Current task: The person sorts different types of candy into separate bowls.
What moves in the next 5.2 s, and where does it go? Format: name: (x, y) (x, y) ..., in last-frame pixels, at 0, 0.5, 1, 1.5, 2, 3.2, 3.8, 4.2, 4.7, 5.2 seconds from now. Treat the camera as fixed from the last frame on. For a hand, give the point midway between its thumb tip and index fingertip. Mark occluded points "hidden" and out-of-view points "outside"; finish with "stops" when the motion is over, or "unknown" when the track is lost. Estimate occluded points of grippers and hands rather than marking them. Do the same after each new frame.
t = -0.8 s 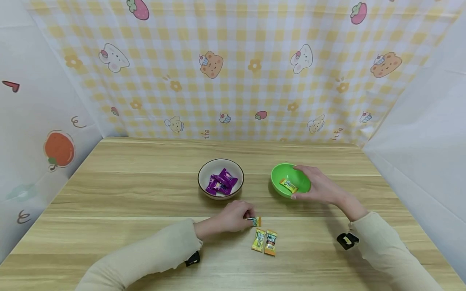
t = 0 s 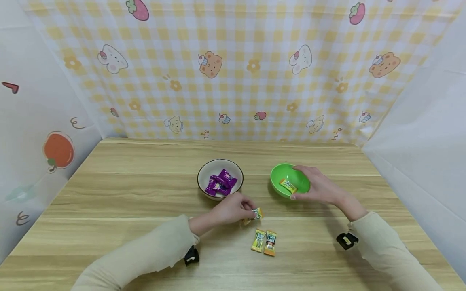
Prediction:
orange wrapped candy: (253, 215) (258, 201) (269, 189) (280, 182) (284, 188) stops
yellow wrapped candy: (259, 240) (259, 240) (259, 240) (259, 240) (259, 240) (259, 240) (259, 240) (261, 243) (258, 236) (260, 225)
left hand: (254, 216) (258, 201) (270, 190) (282, 181) (284, 179) (265, 232) (263, 240) (261, 245) (260, 235) (264, 224)

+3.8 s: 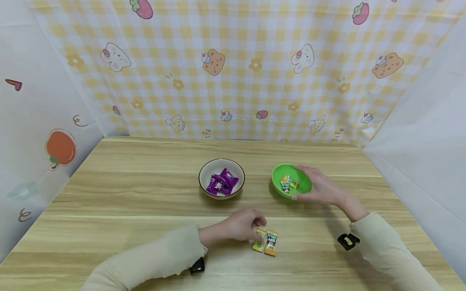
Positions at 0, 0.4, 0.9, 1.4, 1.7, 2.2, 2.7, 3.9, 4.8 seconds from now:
yellow wrapped candy: (260, 240) (260, 240) (257, 232) (259, 223) (261, 212) (267, 197) (276, 185) (286, 192) (286, 192)
left hand: (262, 237) (260, 241) (259, 232) (263, 221) (265, 211) (270, 195) (278, 181) (275, 187) (270, 225)

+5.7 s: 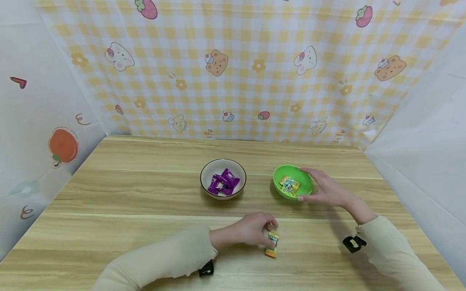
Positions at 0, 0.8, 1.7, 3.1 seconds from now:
orange wrapped candy: (272, 245) (270, 236) (273, 210) (283, 183)
left hand: (274, 240) (270, 240) (273, 213) (285, 176)

